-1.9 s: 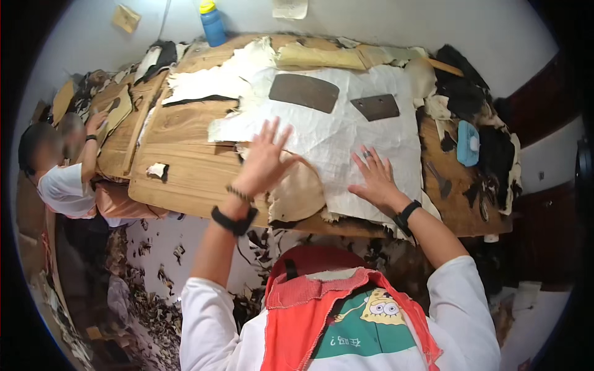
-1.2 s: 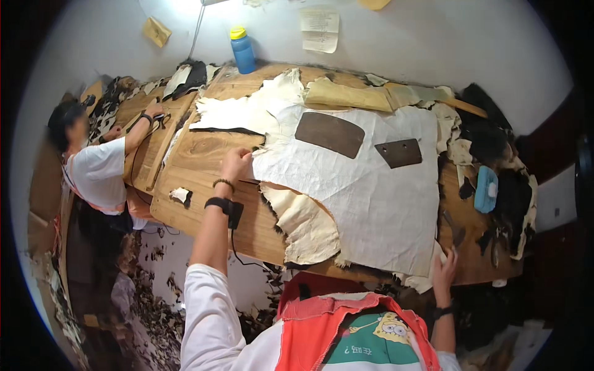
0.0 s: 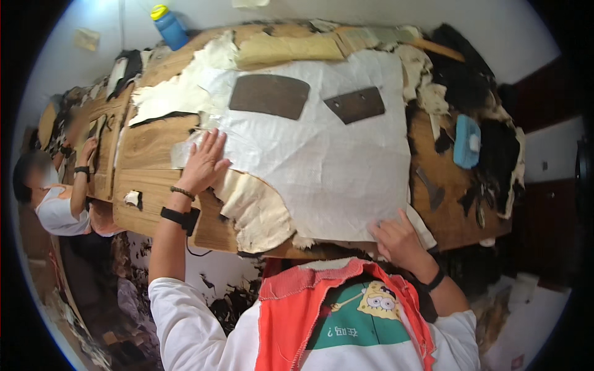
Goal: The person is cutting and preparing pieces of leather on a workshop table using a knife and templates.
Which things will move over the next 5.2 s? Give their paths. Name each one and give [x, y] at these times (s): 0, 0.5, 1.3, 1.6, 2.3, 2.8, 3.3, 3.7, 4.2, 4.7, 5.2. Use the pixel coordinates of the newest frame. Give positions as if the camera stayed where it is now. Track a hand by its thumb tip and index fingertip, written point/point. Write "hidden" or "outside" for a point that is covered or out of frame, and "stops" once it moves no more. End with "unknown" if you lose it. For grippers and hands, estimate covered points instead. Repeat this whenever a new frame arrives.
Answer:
white and orange pattern sheet: [320, 148] [321, 102] stops
cream hide piece with pointed end: [262, 215] [262, 215] [301, 188] [314, 192] [383, 219] [306, 197] stops
left hand: [229, 160]/[223, 133] [249, 166]/[245, 155] [238, 141]/[227, 116] [224, 140]/[214, 117] [232, 132]/[223, 110] [282, 217]/[273, 191] [319, 264]/[307, 254] [326, 271]/[317, 264] [388, 285]/[369, 255] [361, 285]/[363, 281] [293, 292]/[297, 291]
right hand: [381, 244]/[377, 227] [416, 102]/[418, 104] [339, 210]/[344, 176] [342, 209]/[354, 180] [420, 221]/[423, 219] [471, 143]/[470, 135] [468, 123]/[470, 123] [471, 111]/[471, 110] [396, 264]/[390, 265] [408, 249]/[399, 247] [460, 157]/[455, 139]

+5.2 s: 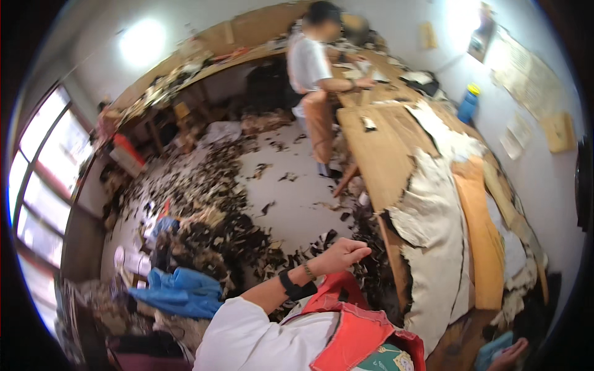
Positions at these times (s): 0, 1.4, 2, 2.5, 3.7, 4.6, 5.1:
cream hide piece with pointed end: [434, 237] [425, 227] [422, 222] [419, 220] [421, 217] [423, 216] [438, 227]
needle with white thread: hidden [447, 179] [464, 195] [445, 179] [447, 176] [447, 167] [432, 168]
left hand: [371, 256]/[365, 261] [420, 189]/[437, 175] [439, 175]/[442, 174] [439, 176]/[443, 176] [441, 177]/[443, 176] [440, 178]/[442, 177] [439, 173]/[441, 172]
right hand: [507, 313]/[513, 302] [448, 186]/[449, 187] [467, 198]/[467, 199] [442, 182]/[447, 185] [447, 180]/[454, 178] [443, 174]/[445, 173] [419, 179]/[421, 174]

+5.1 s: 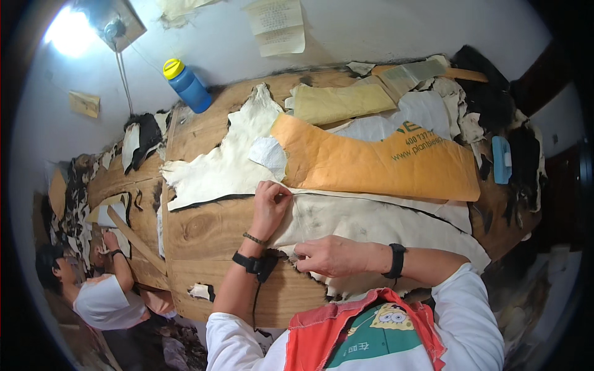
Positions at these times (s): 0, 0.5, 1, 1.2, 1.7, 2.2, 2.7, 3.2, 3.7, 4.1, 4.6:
cream hide piece with pointed end: [367, 230] [358, 257] [372, 229] [355, 257] [356, 261] [369, 233] [369, 240] [371, 244] [389, 241] [403, 244] [423, 248]
needle with white thread: [293, 237] [304, 194] [294, 220] [299, 197] [294, 215] [296, 233] [307, 199] hidden hidden hidden hidden
left hand: [287, 198]/[287, 195] [294, 192]/[291, 194] [291, 203]/[293, 199] [292, 211]/[294, 200] [293, 208]/[295, 203] [289, 193]/[286, 192] [289, 201]/[293, 203] [310, 236]/[299, 197] [354, 249]/[359, 200] [412, 244]/[422, 216] [423, 242]/[428, 211]
right hand: [311, 269]/[305, 266] [313, 201]/[316, 198] [303, 238]/[304, 234] [304, 201]/[306, 199] [300, 217]/[301, 215] [302, 255]/[304, 251] [312, 206]/[315, 208] [392, 228]/[395, 226] [431, 223]/[440, 217] [441, 228]/[446, 231] [467, 238]/[471, 239]

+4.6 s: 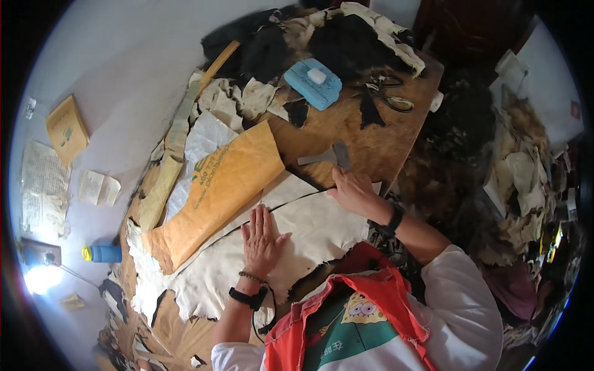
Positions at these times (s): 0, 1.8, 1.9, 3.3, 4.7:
cream hide piece with pointed end: [283, 243] [270, 252] [270, 252] [264, 257] [271, 253]
gray wide-bladed leather knife: [328, 156] [309, 157] [305, 153] [286, 193] [306, 143]
thin hide offcut strip: hidden hidden hidden [322, 195] [370, 170]
left hand: [287, 235]/[266, 210] [336, 211]/[313, 197] [336, 209]/[314, 197] [317, 205]/[310, 204] [310, 225]/[275, 217]
right hand: [329, 192]/[341, 184] [320, 154]/[310, 153] [318, 156]/[311, 156] [289, 201]/[284, 204] [315, 144]/[307, 139]

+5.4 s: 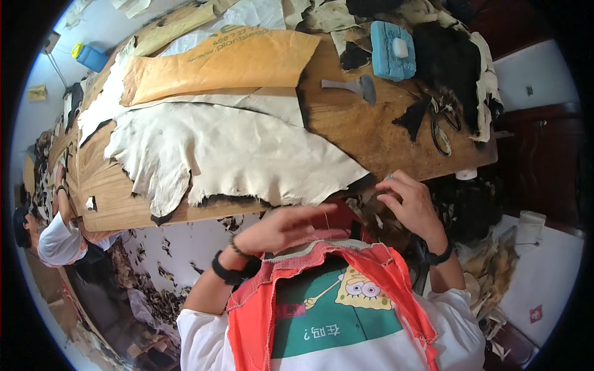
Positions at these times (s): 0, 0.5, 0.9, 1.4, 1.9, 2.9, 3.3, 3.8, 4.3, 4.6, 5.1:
cream hide piece with pointed end: [237, 153] [237, 153] [237, 153] [205, 143] [201, 147] [222, 151] [226, 149] [218, 148] stops
needle with white thread: [328, 223] [276, 270] [323, 230] [223, 101] hidden hidden hidden [280, 121] [282, 121] [280, 119] [277, 102]
left hand: [314, 224]/[331, 210] [276, 270]/[277, 271] [256, 246]/[258, 246] [246, 156]/[224, 121] [250, 172]/[234, 124] [253, 126]/[254, 120] [254, 117]/[254, 109] [263, 127]/[266, 116] [267, 125]/[268, 117] stops
right hand: [380, 203]/[379, 195] [288, 273]/[282, 272] [348, 206]/[347, 204] [235, 100]/[230, 101] [229, 102]/[230, 104] [318, 121]/[316, 120] [298, 132]/[310, 128] [284, 129]/[289, 118] [287, 127]/[289, 123] [287, 123]/[289, 122] [286, 111]/[286, 111]

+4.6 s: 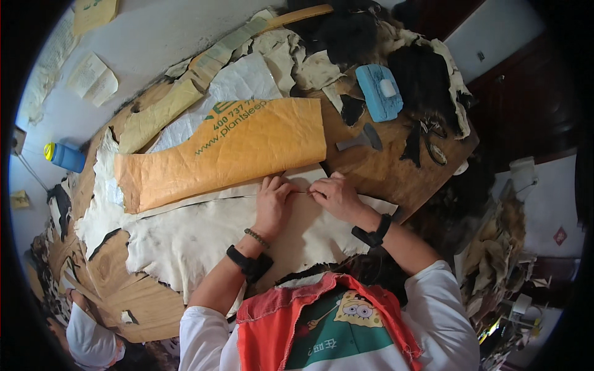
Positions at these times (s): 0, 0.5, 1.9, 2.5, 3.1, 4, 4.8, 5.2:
needle with white thread: [308, 192] [298, 176] [295, 177] [296, 190] [305, 222] [308, 195] hidden hidden
left hand: [295, 195]/[295, 191] [295, 196]/[295, 192] [296, 196]/[296, 191] [293, 192]/[293, 190] [293, 195]/[292, 191] [296, 189]/[294, 189] [276, 192]/[278, 189] [279, 188]/[280, 187]
right hand: [314, 193]/[316, 191] [309, 181]/[308, 181] [307, 184]/[308, 178] [306, 196]/[304, 188] [309, 242]/[310, 240] [315, 202]/[315, 199] [296, 195]/[298, 194] [287, 216]/[293, 212]

